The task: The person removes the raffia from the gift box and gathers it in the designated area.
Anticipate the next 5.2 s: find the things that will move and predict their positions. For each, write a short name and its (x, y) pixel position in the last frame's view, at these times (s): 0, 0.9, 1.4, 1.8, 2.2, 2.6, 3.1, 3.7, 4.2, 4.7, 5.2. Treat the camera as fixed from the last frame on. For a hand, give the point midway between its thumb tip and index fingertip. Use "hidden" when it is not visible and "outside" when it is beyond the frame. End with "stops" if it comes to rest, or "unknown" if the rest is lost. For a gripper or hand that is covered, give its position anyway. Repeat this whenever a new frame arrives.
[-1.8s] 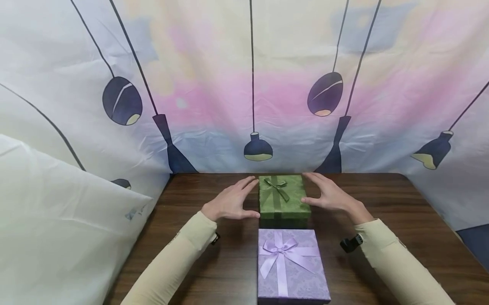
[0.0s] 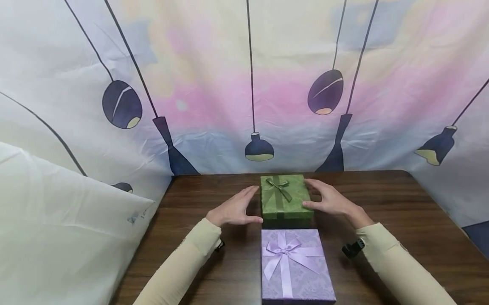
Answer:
green gift box lid with bow: (286, 196) (286, 196) (286, 196) (285, 196) (285, 195) (285, 195) (284, 194) (285, 191) (283, 187) (282, 183) (280, 180)
right hand: (298, 192) (299, 192) (300, 192) (300, 190) (301, 190) (301, 189) (301, 189) (301, 186) (300, 182) (299, 179) (299, 175)

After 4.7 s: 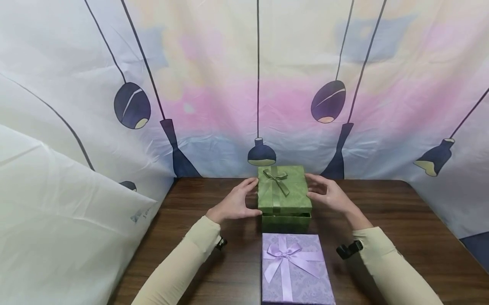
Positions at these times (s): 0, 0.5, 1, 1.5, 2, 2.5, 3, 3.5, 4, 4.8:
green gift box lid with bow: (283, 188) (282, 184) (282, 181) (282, 179) (282, 177) (282, 176) (282, 172) (280, 172) (279, 173) (277, 167)
left hand: (254, 196) (253, 193) (252, 190) (251, 188) (253, 185) (251, 180) (251, 177) (249, 174) (246, 175) (245, 175)
right hand: (301, 184) (300, 181) (300, 179) (300, 176) (302, 171) (304, 167) (303, 167) (303, 166) (300, 170) (300, 174)

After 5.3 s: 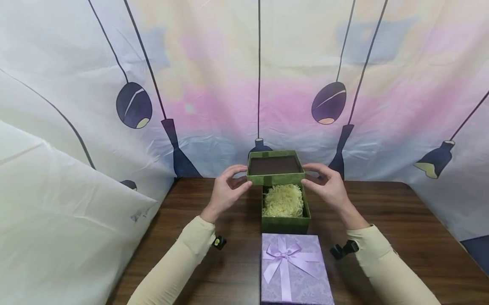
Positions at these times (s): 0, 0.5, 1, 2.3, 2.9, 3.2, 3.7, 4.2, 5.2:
green gift box lid with bow: (275, 168) (271, 167) (264, 167) (250, 171) (246, 175) (242, 178) (238, 182) (236, 186) (234, 190)
left hand: (243, 176) (239, 177) (232, 180) (219, 184) (215, 187) (212, 190) (209, 194) (207, 198) (206, 201)
right hand: (298, 174) (292, 175) (286, 174) (270, 177) (264, 181) (260, 184) (256, 188) (252, 192) (250, 195)

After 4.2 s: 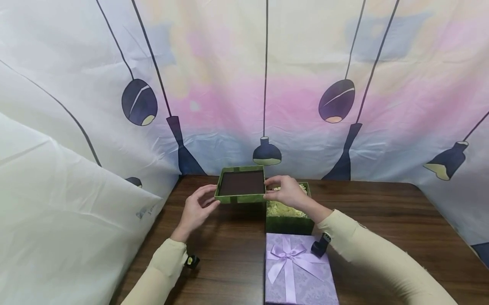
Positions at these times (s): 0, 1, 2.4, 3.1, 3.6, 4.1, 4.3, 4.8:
green gift box lid with bow: (241, 185) (239, 189) (230, 194) (229, 197) (230, 207) stops
left hand: (211, 196) (210, 199) (203, 205) (202, 207) (199, 208) (204, 206) (207, 204) (213, 201)
right hand: (257, 191) (254, 194) (247, 199) (245, 201) (241, 200) (241, 196) (242, 194) (249, 189)

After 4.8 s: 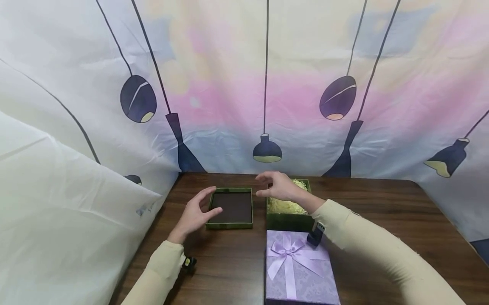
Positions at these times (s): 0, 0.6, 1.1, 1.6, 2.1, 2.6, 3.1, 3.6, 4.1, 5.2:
left hand: (213, 199) (224, 197) (235, 195) (244, 193) (254, 193) (258, 195) (265, 198) stops
right hand: (249, 187) (261, 186) (270, 188) (273, 190) (272, 192) (272, 194) (271, 198) (270, 199) (270, 201) (269, 205)

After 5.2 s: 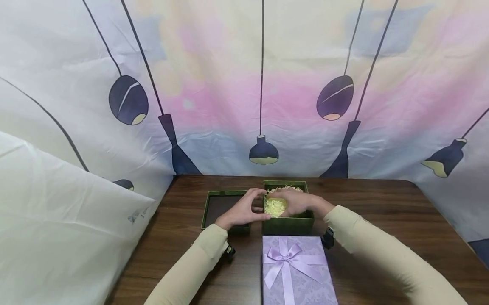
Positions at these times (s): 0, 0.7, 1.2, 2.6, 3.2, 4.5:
right hand: (266, 208) (265, 210) (265, 210) (272, 212) (272, 210) (274, 197)

